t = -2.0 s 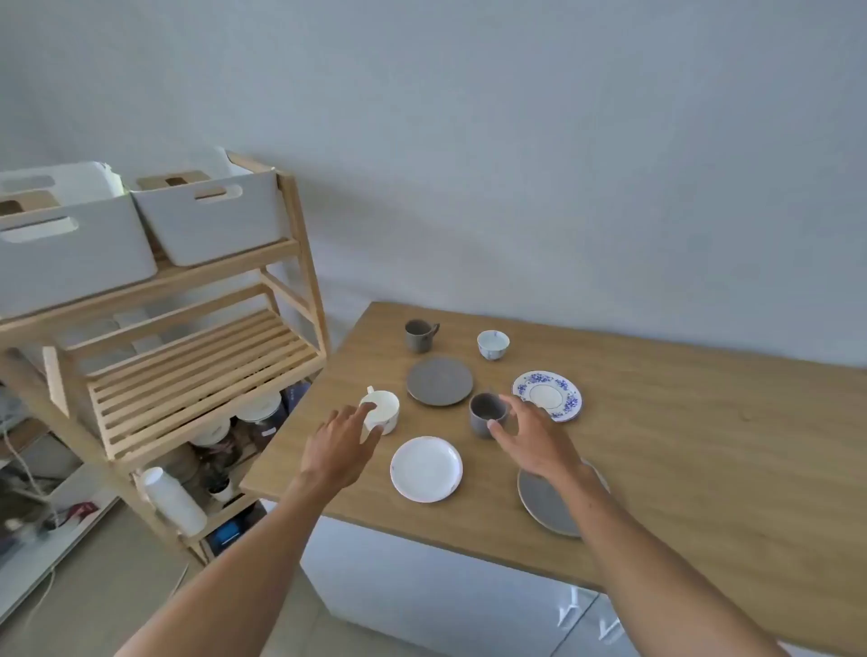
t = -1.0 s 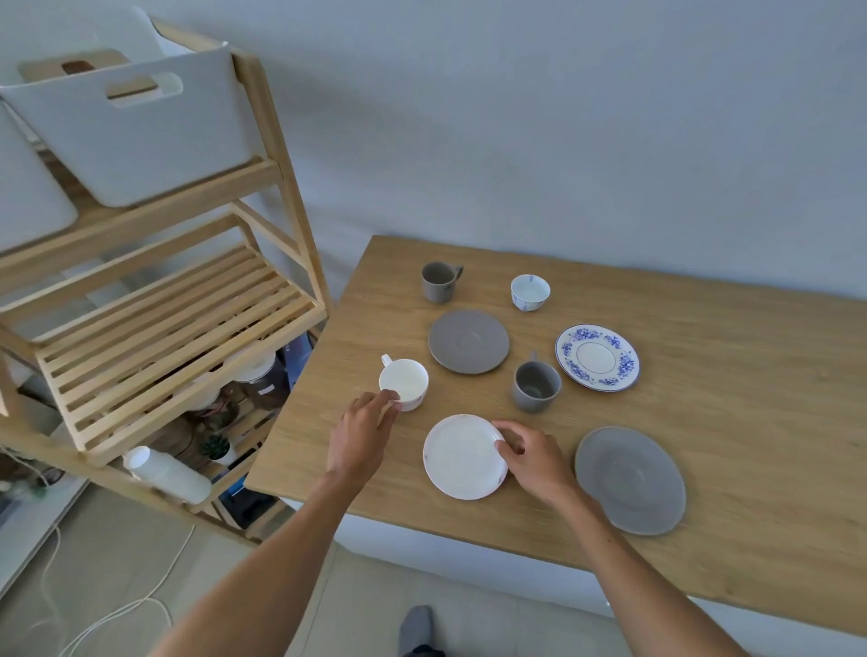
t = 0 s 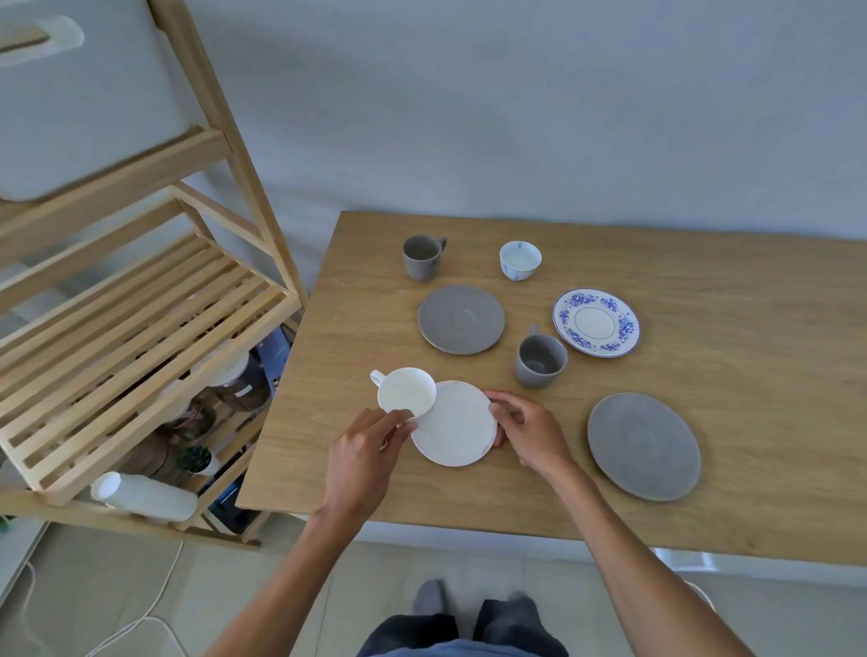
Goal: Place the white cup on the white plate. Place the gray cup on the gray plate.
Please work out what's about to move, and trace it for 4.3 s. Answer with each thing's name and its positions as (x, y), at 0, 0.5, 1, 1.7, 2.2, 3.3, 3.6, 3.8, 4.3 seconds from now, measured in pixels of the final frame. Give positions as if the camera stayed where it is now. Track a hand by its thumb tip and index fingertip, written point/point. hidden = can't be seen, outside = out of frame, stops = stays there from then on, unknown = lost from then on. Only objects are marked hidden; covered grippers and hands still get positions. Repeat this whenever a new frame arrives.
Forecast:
white cup: (406, 393) (451, 407) stops
large gray cup: (539, 360) (539, 360) (539, 360) (539, 360) (538, 357) (558, 378) stops
large gray plate: (643, 446) (643, 446) (643, 446) (643, 446) (633, 448) (546, 405) stops
left hand: (410, 425)/(408, 418) (452, 439)/(452, 434) (449, 444)/(449, 436) (546, 405)/(540, 381) (552, 385)/(546, 369) (566, 404)/(569, 395) (567, 406)/(569, 399) (565, 407)/(565, 399) (581, 408)/(570, 393)
right hand: (493, 403)/(484, 391) (492, 407)/(483, 392) (488, 408)/(482, 397) (657, 424)/(642, 404) (692, 451)/(686, 421) (594, 409)/(590, 381) (592, 408)/(591, 380) (593, 407)/(591, 378) (608, 399)/(597, 381)

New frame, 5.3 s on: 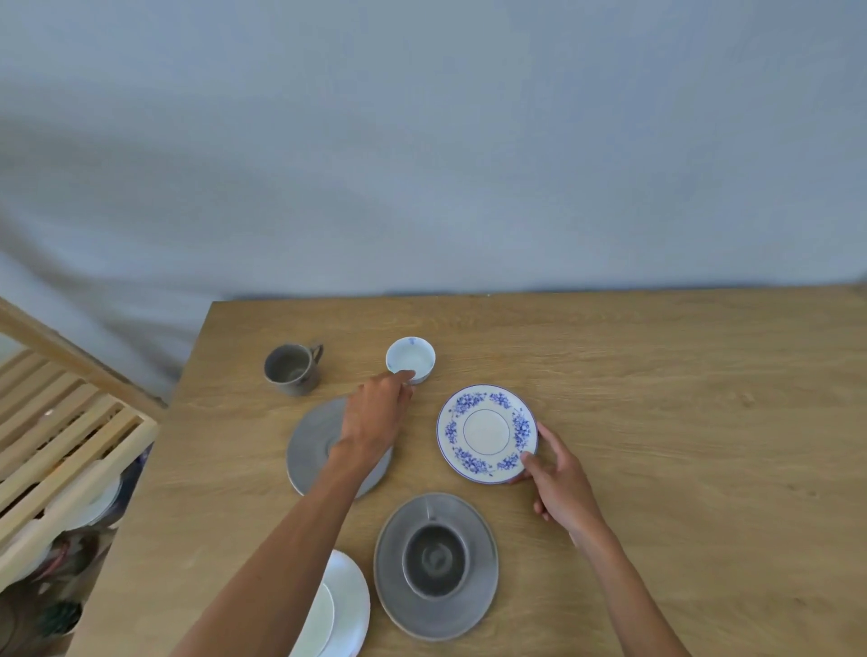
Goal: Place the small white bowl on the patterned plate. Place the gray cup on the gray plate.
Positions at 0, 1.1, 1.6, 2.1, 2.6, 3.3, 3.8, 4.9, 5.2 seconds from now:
small white bowl: (410, 359) (452, 412) stops
blue patterned plate: (486, 433) (452, 423) stops
small gray cup: (291, 368) (291, 368) (291, 368) (291, 368) (291, 368) (293, 368) (274, 380) (313, 412) (313, 414)
small gray plate: (329, 447) (329, 447) (329, 447) (329, 447) (329, 447) (329, 449) (318, 436) (314, 432) (313, 431)
left hand: (409, 386)/(412, 369) (453, 436)/(453, 428) (454, 436)/(454, 420) (424, 424)/(415, 399) (292, 417)/(283, 389) (283, 388)/(286, 375) (260, 408)/(266, 399) (290, 441)/(296, 423) (255, 437)/(233, 413)
right hand: (523, 453)/(531, 419) (488, 437)/(495, 402) (488, 436)/(496, 402) (504, 434)/(494, 422) (397, 447)/(390, 421) (371, 450)/(376, 408) (363, 434)/(366, 396) (354, 429)/(358, 393) (354, 428)/(358, 393)

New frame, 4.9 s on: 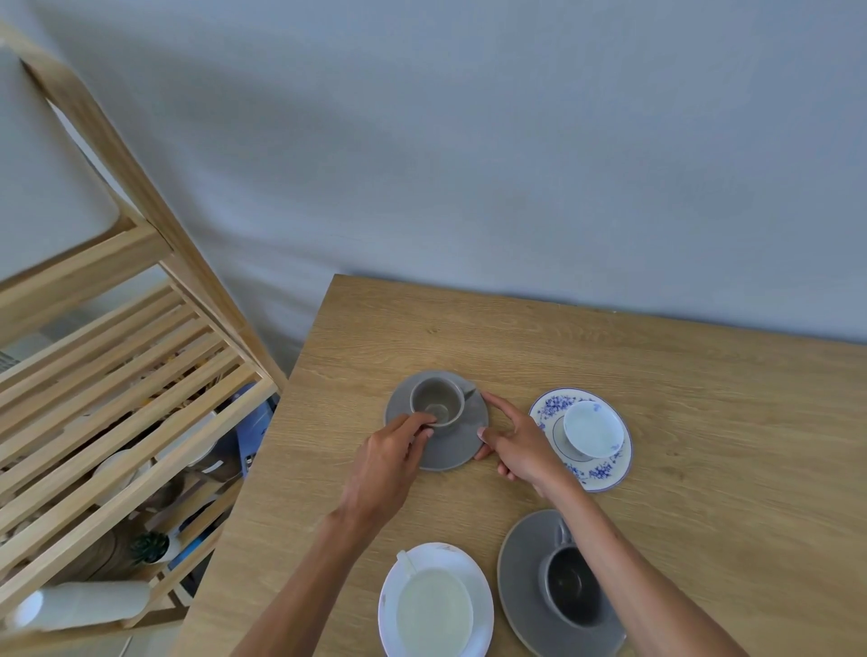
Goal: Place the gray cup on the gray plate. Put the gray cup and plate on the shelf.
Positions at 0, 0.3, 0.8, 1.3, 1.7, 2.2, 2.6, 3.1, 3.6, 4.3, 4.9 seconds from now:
small gray cup: (438, 402) (437, 404) (436, 406) (415, 412) (349, 500) outside outside outside outside outside outside
small gray plate: (438, 423) (437, 422) (435, 423) (412, 438) (355, 533) outside outside outside (17, 477) outside outside
left hand: (428, 430)/(433, 412) (396, 419)/(371, 390) (410, 442)/(384, 403) (385, 464)/(361, 417) (319, 584)/(272, 522) outside outside outside outside outside outside
right hand: (479, 428)/(482, 392) (480, 427)/(482, 391) (471, 438)/(477, 395) (457, 446)/(466, 394) (413, 532)/(417, 449) outside/(237, 559) (32, 635)/(49, 539) (38, 496)/(41, 443) (54, 453)/(39, 422) (20, 424)/(14, 406) (1, 473)/outside

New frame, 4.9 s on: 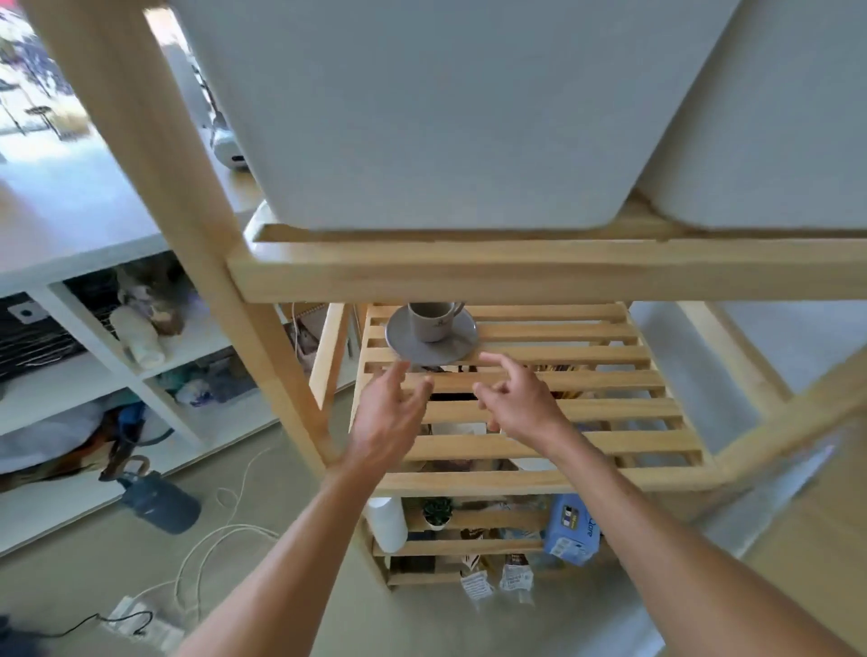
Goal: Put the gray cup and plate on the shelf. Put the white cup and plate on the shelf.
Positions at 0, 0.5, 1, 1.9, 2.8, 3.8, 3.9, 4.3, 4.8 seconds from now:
white cup: outside outside outside outside outside (549, 368) (549, 362) (552, 354) (576, 320)
white plate: outside outside outside outside outside (544, 394) (544, 387) (548, 375) (571, 341)
left hand: (431, 373)/(414, 353) (414, 651)/(416, 542) outside outside outside (516, 401)/(507, 409) (517, 395)/(507, 401) (525, 382)/(515, 381) (553, 348)/(538, 353)
right hand: (477, 382)/(479, 351) (553, 606)/(558, 523) unknown

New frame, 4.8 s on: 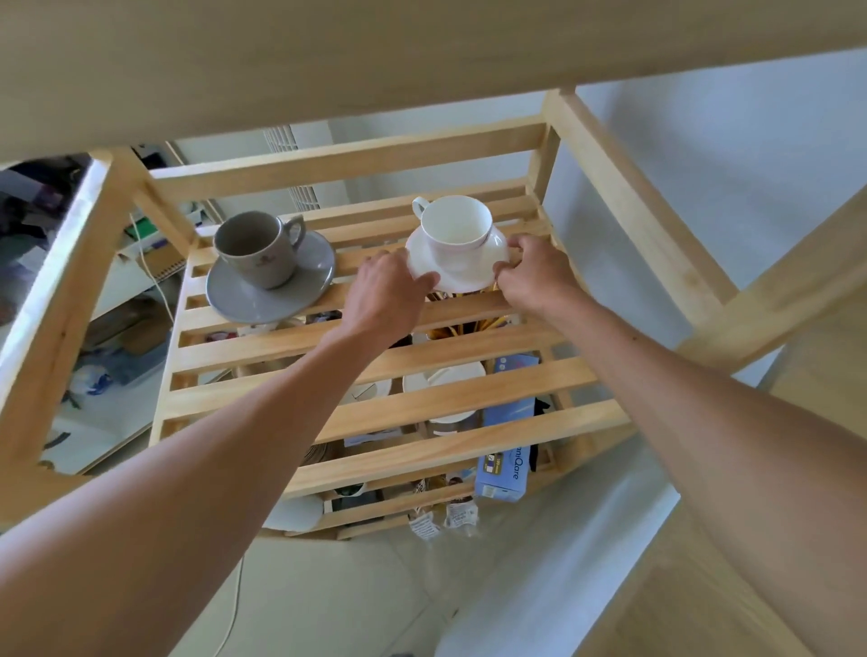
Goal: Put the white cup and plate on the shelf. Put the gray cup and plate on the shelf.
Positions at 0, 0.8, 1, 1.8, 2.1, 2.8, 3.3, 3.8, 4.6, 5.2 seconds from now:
large gray cup: hidden hidden hidden hidden hidden hidden hidden outside (310, 479) (280, 385)
large gray plate: outside outside outside outside outside outside outside outside (338, 495) (299, 411)
left hand: (433, 270)/(415, 280) (439, 318)/(435, 306) (473, 425)/(474, 394) unknown
right hand: (498, 263)/(503, 243) (534, 300)/(517, 300) (606, 420)/(582, 397) unknown

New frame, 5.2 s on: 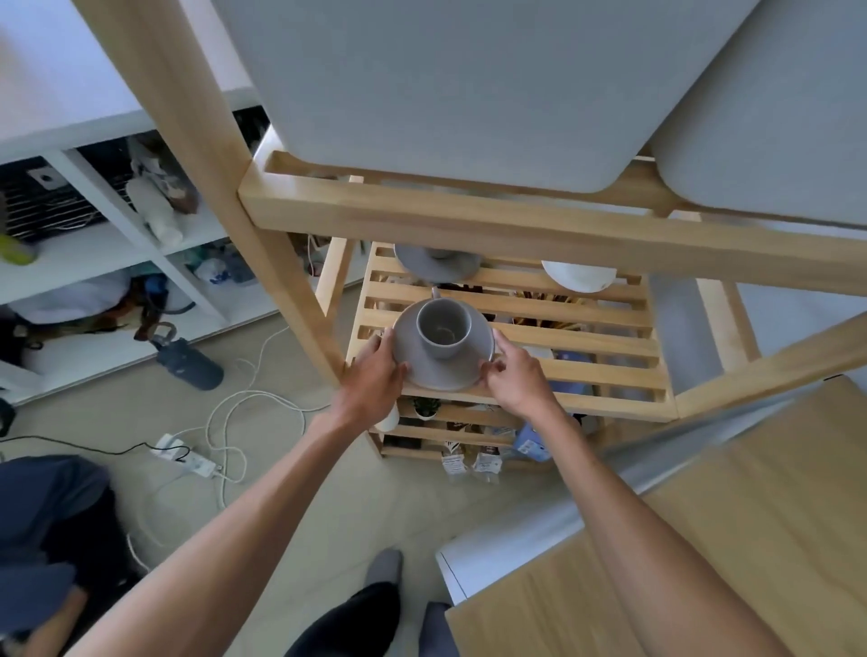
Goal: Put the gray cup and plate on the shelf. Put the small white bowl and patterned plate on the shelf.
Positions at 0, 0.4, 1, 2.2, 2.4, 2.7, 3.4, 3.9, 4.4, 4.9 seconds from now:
small white bowl: outside outside outside outside outside outside outside (774, 552) (603, 373) (586, 351)
blue patterned plate: outside outside outside outside outside outside outside (750, 561) (590, 382) (575, 358)
left hand: (407, 360)/(403, 333) (397, 356)/(388, 327) (402, 395)/(401, 361) outside outside outside outside (701, 544)/(735, 509) (552, 383)/(554, 360) (543, 358)/(541, 344)
right hand: (481, 363)/(495, 323) (472, 360)/(489, 321) (550, 405)/(554, 375) outside outside outside outside (787, 616)/(826, 569) (624, 410)/(645, 376) (608, 379)/(624, 350)

